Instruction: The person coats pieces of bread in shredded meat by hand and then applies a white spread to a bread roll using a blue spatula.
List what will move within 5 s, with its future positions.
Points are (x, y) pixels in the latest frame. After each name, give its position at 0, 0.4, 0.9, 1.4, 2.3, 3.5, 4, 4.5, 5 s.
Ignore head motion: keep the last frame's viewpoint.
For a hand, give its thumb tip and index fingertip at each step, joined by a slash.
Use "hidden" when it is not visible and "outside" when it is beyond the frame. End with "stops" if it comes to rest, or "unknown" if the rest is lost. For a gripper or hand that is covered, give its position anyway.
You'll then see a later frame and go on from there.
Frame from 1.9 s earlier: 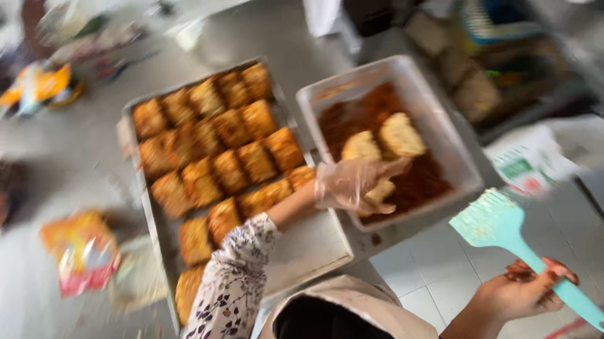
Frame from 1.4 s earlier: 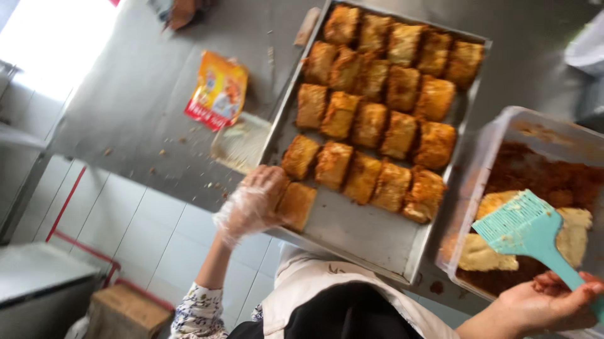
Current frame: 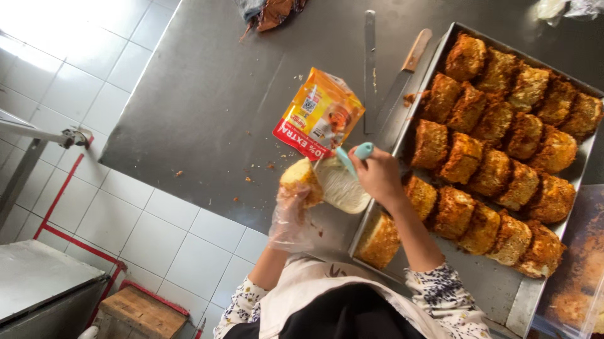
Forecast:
light blue silicone spatula brush: (351, 162) (370, 165) (432, 184) (437, 231) (428, 223) (397, 205) (409, 194) (417, 190) (396, 186)
golden bread roll: (301, 180) (290, 176) (336, 185) (386, 190) (360, 174) (332, 173) (330, 182) (331, 189) (322, 187)
left hand: (306, 189)/(299, 172) (295, 184)/(288, 169) (339, 202)/(324, 157) (381, 205)/(365, 171) (345, 178)/(341, 154) (333, 183)/(319, 154) (342, 197)/(320, 164) (345, 205)/(304, 165) (319, 209)/(279, 147)
right hand: (351, 154)/(352, 158) (379, 153)/(371, 161) (465, 175)/(451, 176) (448, 233)/(438, 234) (440, 220)/(428, 218) (421, 206)/(409, 205) (431, 194)/(418, 190) (421, 182)/(410, 184) (410, 181)/(398, 182)

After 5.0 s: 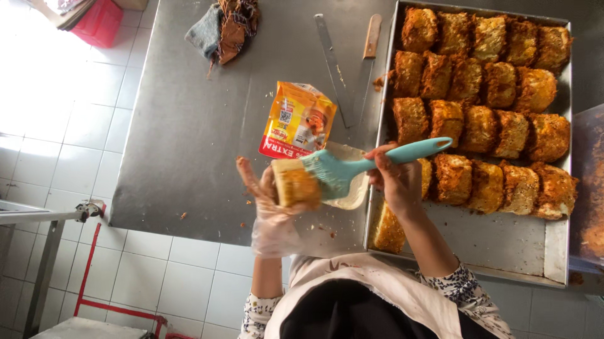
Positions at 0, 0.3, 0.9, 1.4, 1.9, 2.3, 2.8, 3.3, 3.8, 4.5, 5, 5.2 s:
light blue silicone spatula brush: (370, 164) (364, 155) (337, 172) (358, 169) (364, 192) (354, 167) (336, 166) (346, 159) (347, 175) (364, 164) (368, 180) (371, 186)
golden bread roll: (295, 184) (287, 194) (288, 187) (283, 184) (282, 176) (284, 186) (283, 187) (280, 183) (283, 175) (295, 181) (282, 182) (289, 188)
left hand: (303, 206)/(253, 158) (286, 207)/(250, 179) (284, 198)/(261, 177) (277, 195)/(258, 169) (285, 187)/(251, 169) (273, 190)/(262, 174) (269, 190)/(273, 177) (264, 192)/(266, 168) (284, 184)/(259, 165) (298, 191)/(259, 157) (272, 191)/(268, 165) (267, 195)/(272, 161)
right hand: (381, 156)/(371, 160) (362, 154)/(364, 156) (333, 164)/(332, 169) (373, 150)/(368, 162) (377, 188)/(367, 190) (351, 160)/(350, 164) (332, 152)/(332, 162) (357, 137)/(355, 149) (360, 161)/(355, 169) (376, 155)/(369, 162) (379, 174)/(371, 179) (382, 188)/(373, 189)

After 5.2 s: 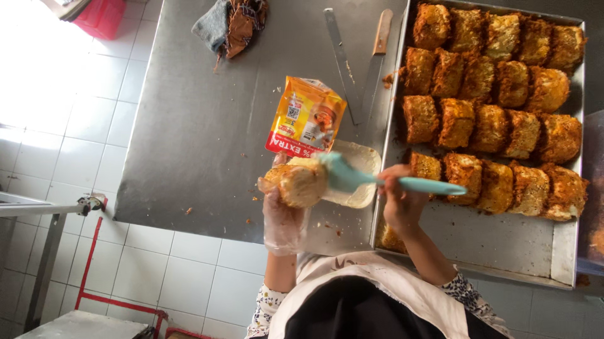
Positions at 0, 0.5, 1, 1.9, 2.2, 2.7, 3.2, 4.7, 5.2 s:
light blue silicone spatula brush: (379, 181) (388, 193) outside outside outside (534, 208) (499, 211) (494, 203) (493, 207)
golden bread roll: (297, 182) (306, 181) outside outside hidden hidden hidden hidden hidden
yellow and red mayonnaise pouch: (307, 118) (307, 118) (307, 118) (307, 118) (307, 118) (306, 119) (316, 91) (306, 121) (318, 114)
left hand: (275, 188)/(280, 154) (295, 188)/(284, 155) outside/(582, 153) outside (435, 185)/(421, 147) (296, 156)/(303, 134) (308, 120)/(310, 105) (301, 146)/(305, 131) (311, 150)/(314, 134)
right hand: (390, 183)/(381, 184) (403, 192)/(391, 192) outside outside outside (565, 204)/(544, 209) (530, 208)/(510, 214) (510, 194)/(498, 198) (511, 200)/(499, 203)

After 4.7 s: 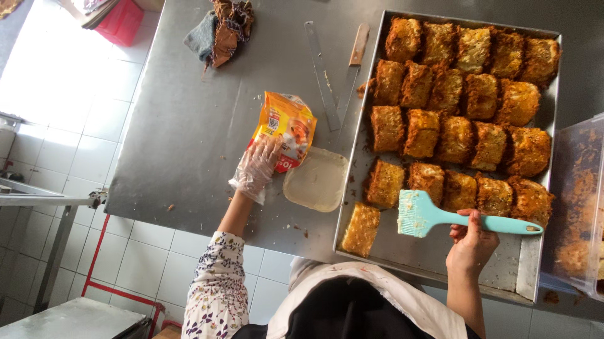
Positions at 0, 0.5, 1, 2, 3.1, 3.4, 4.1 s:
light blue silicone spatula brush: (461, 219) (462, 224) (448, 238) (450, 235) (453, 237) (453, 237) (458, 239)
yellow and red mayonnaise pouch: (285, 131) (295, 125) (290, 120) (289, 129) (294, 128) (298, 126) (300, 121)
left hand: (276, 155)/(279, 140) (282, 159)/(284, 144) (276, 141)/(274, 137) (294, 150)/(297, 137) (300, 153)/(312, 135) (302, 157)/(314, 136) (305, 159)/(308, 132)
right hand: (477, 211)/(465, 215) (480, 217)/(468, 220) (457, 236)/(456, 235) (462, 232)/(457, 232) (464, 232)/(460, 231) (465, 232)/(460, 232) (470, 235)/(465, 234)

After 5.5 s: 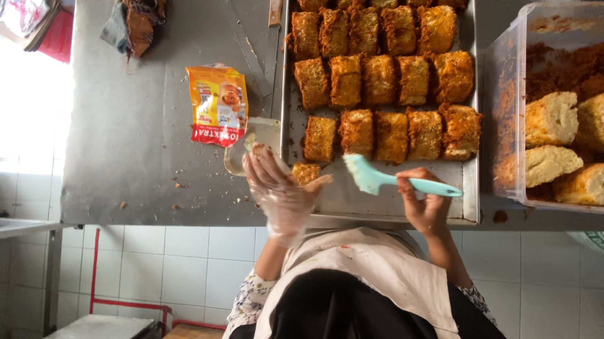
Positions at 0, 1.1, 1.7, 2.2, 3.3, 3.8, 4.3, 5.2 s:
light blue silicone spatula brush: (398, 181) (392, 165) (239, 155) (240, 135) (247, 151) (266, 119) (238, 186) (245, 189)
golden bread roll: (305, 179) (261, 184) (183, 197) (199, 184) (200, 165) (209, 166) (203, 155) (199, 161)
left hand: (332, 173)/(273, 142) (222, 182)/(252, 162) (147, 206)/(179, 171) (170, 183)/(186, 164) (167, 157)/(188, 136) (178, 157)/(197, 136) (174, 146)/(187, 130) (162, 150)/(187, 135)
right hand: (401, 181)/(399, 180) (409, 153)/(404, 157) (246, 162)/(244, 159) (233, 130)/(240, 133) (258, 140)/(258, 142) (270, 109)/(270, 117) (245, 188)/(252, 189) (253, 187)/(258, 191)

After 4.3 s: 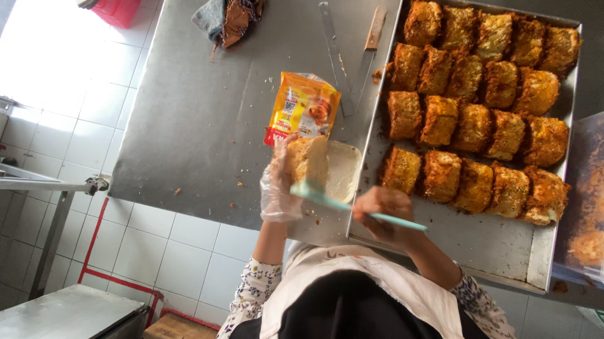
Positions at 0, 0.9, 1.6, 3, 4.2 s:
light blue silicone spatula brush: (349, 207) (354, 211) (398, 171) (372, 171) (319, 152)
golden bread roll: (308, 164) (307, 170) (310, 187) (279, 158) (275, 197)
left hand: (292, 151)/(299, 136) (283, 153)/(303, 143) (300, 172)/(313, 159) (261, 180)/(276, 137) (268, 211)/(271, 183)
right hand: (360, 211)/(361, 212) (365, 212)/(366, 216) (409, 169)/(403, 168) (374, 165)/(370, 168) (312, 155)/(320, 151)

